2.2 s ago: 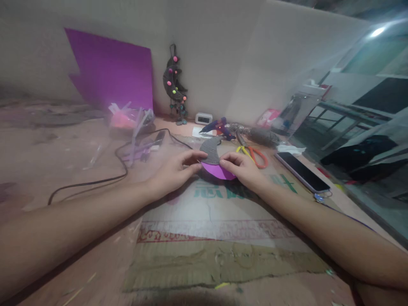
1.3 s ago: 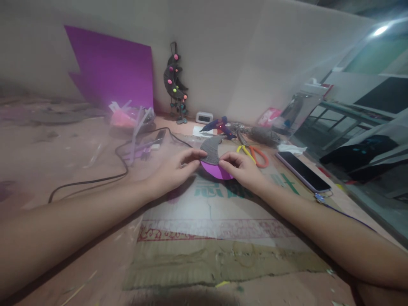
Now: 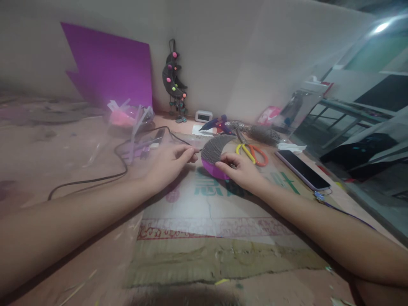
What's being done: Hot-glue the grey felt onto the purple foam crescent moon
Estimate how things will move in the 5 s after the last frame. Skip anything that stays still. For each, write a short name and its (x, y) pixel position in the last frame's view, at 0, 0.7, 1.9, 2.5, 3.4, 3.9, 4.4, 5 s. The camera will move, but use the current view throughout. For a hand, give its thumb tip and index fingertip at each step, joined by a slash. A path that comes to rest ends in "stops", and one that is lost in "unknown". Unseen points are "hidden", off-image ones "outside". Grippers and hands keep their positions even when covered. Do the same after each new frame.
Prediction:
left hand: (194, 149)/(199, 153) (196, 155)/(197, 152) (196, 154)/(201, 153) (199, 158)/(200, 156) (199, 156)/(199, 159) (193, 158)/(197, 158) (194, 152)/(192, 161) (202, 159)/(200, 167)

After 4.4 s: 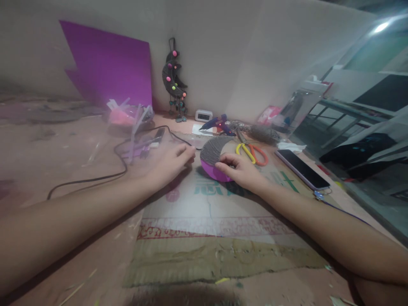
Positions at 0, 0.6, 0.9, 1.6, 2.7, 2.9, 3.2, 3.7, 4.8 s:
left hand: (194, 152)/(192, 160) (202, 158)/(200, 166) (200, 152)/(204, 164) (201, 161)/(205, 148) (201, 160)/(204, 159) (200, 159)/(203, 160) (200, 160)/(204, 159) (195, 155)/(201, 151) (201, 157)/(202, 163)
right hand: (216, 165)/(220, 170) (220, 158)/(225, 171) (216, 165)/(218, 170) (220, 161)/(221, 166) stops

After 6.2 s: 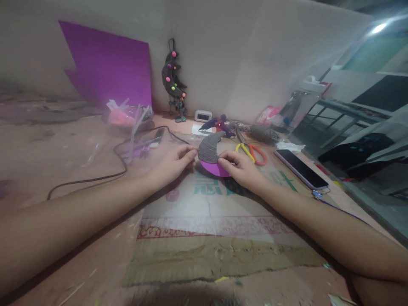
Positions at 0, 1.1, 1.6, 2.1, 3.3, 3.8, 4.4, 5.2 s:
purple crescent moon with grey covering: (209, 158) (206, 160) (206, 156) (202, 153) (198, 144) stops
blue hot glue gun: (215, 123) (215, 123) (215, 123) (215, 123) (215, 123) (215, 123) (219, 127) (276, 126)
left hand: (197, 152)/(201, 156) (201, 156)/(199, 163) (198, 152)/(197, 160) (194, 149)/(192, 154) (193, 148)/(190, 153) (193, 149)/(192, 152) stops

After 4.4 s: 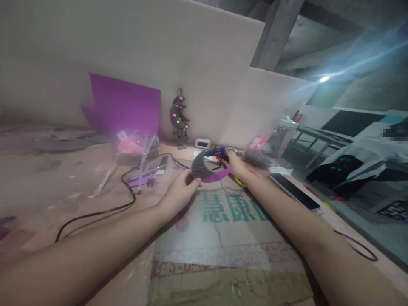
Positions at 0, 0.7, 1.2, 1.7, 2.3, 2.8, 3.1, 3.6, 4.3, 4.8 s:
blue hot glue gun: (218, 153) (268, 157) (242, 178) (242, 182) (240, 181) (241, 182) (241, 182) (242, 181) (251, 164) (232, 154)
right hand: (223, 162)/(220, 153) (255, 162)/(253, 165) (237, 187)/(238, 187) (235, 189)/(239, 188) (235, 188)/(240, 189) (235, 188)/(242, 190) (235, 187)/(243, 190) (234, 187)/(241, 190) (246, 169)/(243, 177) (229, 162)/(230, 156)

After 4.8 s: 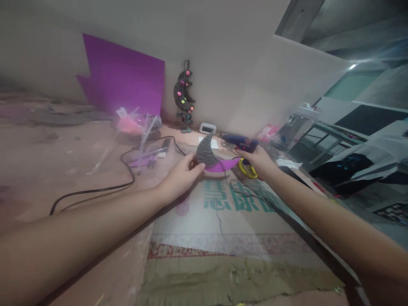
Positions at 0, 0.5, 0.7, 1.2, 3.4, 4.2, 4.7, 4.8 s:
purple crescent moon with grey covering: (208, 159) (208, 161) (208, 159) (205, 155) hidden (208, 174) stops
blue hot glue gun: (240, 141) (224, 137) stops
right hand: (235, 150)/(236, 144) (226, 143)/(228, 138) (238, 142)/(237, 141) (227, 171)/(223, 183) (226, 194)/(220, 187) (222, 177)/(221, 179) (232, 164)/(229, 167) (229, 165)/(226, 169)

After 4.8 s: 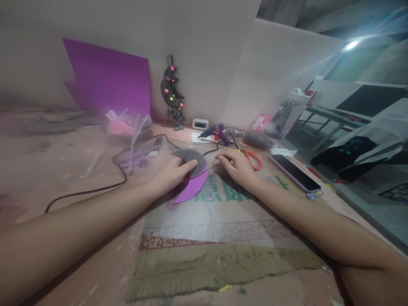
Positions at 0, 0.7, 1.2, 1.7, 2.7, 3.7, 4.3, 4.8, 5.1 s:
purple crescent moon with grey covering: (199, 168) (199, 168) (200, 167) (198, 165) (199, 167) (197, 167) (200, 161) (200, 160) (194, 158)
blue hot glue gun: (214, 131) (214, 131) (214, 131) (214, 131) (214, 131) (228, 126) (237, 160) (231, 163) (232, 165)
left hand: (199, 162)/(190, 173) (198, 161)/(188, 173) (194, 159)/(187, 171) (194, 156)/(188, 170) (195, 156)/(188, 171) (196, 156)/(191, 169) (195, 157)/(191, 170) (195, 156)/(190, 169) (191, 152)/(189, 163)
right hand: (219, 157)/(217, 162) (219, 159)/(216, 160) (226, 156)/(223, 152) (219, 167)/(217, 168) (236, 148)/(235, 140) (224, 135)/(224, 135) (232, 169)/(231, 170) (225, 172)/(223, 171) (227, 176)/(225, 173)

